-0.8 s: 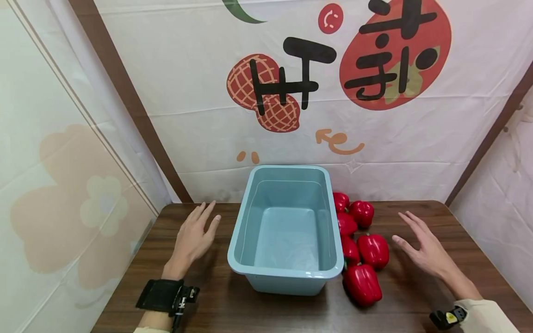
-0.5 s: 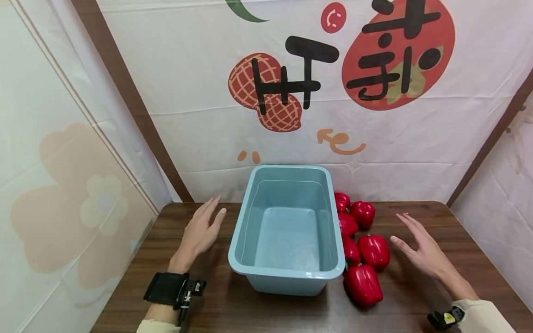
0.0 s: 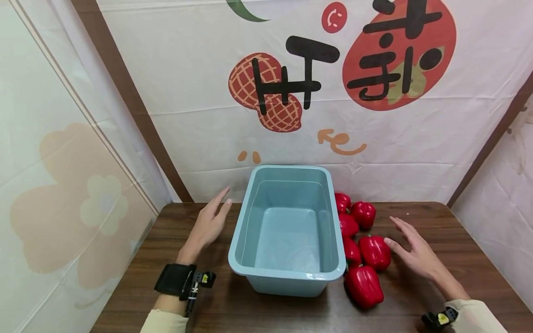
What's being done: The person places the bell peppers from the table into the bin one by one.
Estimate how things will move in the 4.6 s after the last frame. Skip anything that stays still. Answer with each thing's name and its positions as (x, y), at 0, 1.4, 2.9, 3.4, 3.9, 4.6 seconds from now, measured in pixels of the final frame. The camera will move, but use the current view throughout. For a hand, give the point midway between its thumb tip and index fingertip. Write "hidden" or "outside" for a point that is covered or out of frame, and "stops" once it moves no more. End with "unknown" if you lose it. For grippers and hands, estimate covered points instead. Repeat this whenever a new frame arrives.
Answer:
left hand: (220, 193) (241, 179) (250, 181) stops
right hand: (377, 230) (371, 228) (358, 237) (355, 239) stops

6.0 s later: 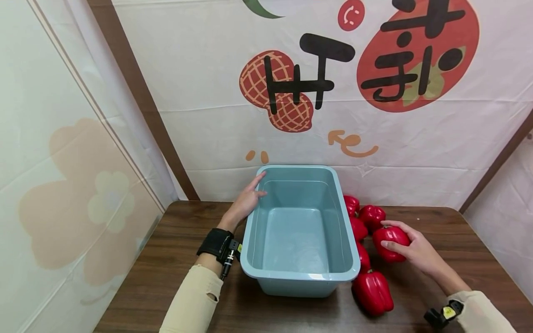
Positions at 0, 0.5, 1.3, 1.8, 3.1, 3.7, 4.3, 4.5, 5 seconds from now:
red bell pepper: (391, 243) (393, 238) (395, 228) (390, 216) (374, 195) (367, 193) (357, 193) (351, 195) (338, 198)
right hand: (371, 232) (374, 226) (375, 217) (371, 204) (355, 184) (348, 182) (338, 184) (332, 187) (319, 190)

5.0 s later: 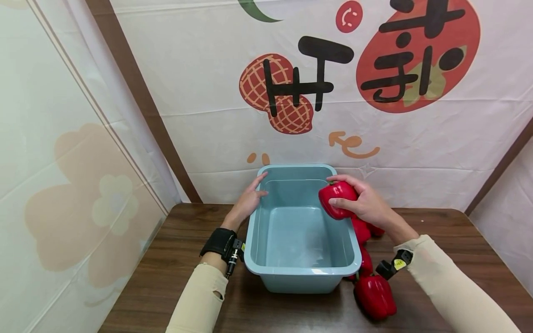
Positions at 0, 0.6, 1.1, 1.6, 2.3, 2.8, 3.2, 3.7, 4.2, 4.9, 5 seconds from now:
red bell pepper: (338, 200) (329, 199) (323, 201) (320, 206) (319, 209) (317, 210) (317, 211) (316, 214) (315, 218) stops
right hand: (319, 192) (310, 191) (303, 193) (300, 200) (297, 203) (297, 205) (296, 207) (294, 210) (293, 215) (292, 219) (292, 220)

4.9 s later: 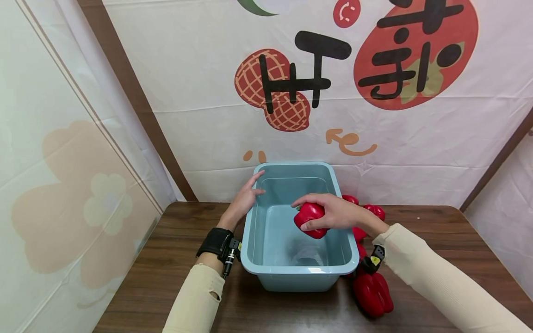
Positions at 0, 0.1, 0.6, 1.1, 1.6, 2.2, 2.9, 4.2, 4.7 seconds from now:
red bell pepper: (311, 219) (312, 219) (311, 220) (284, 259) stops
right hand: (289, 218) (289, 219) (288, 219) (288, 213) (305, 204) (339, 206) (351, 231) (356, 266) (355, 272)

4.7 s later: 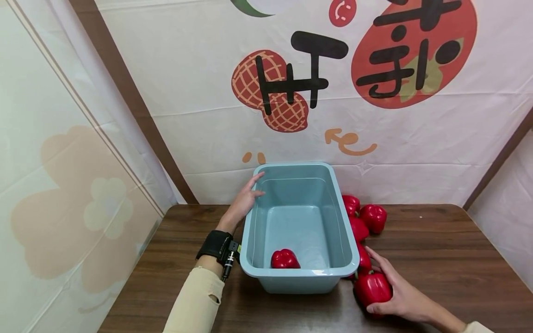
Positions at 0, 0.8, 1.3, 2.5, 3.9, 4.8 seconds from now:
large red bell pepper: (373, 290) (379, 287) (382, 282) (390, 273) (393, 249) (392, 234)
right hand: (356, 273) (359, 271) (361, 267) (366, 258) (370, 236) (369, 222)

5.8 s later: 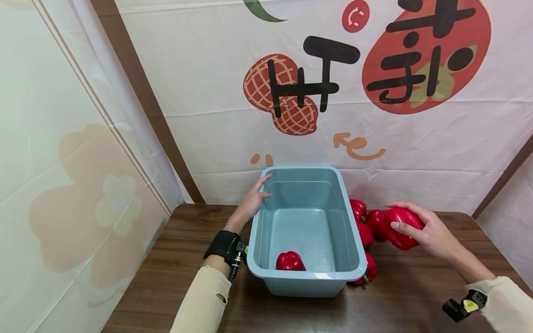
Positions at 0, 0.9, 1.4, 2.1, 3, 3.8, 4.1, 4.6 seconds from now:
large red bell pepper: (402, 229) (402, 220) (401, 218) (394, 216) (384, 211) (371, 209) (366, 208) (361, 208)

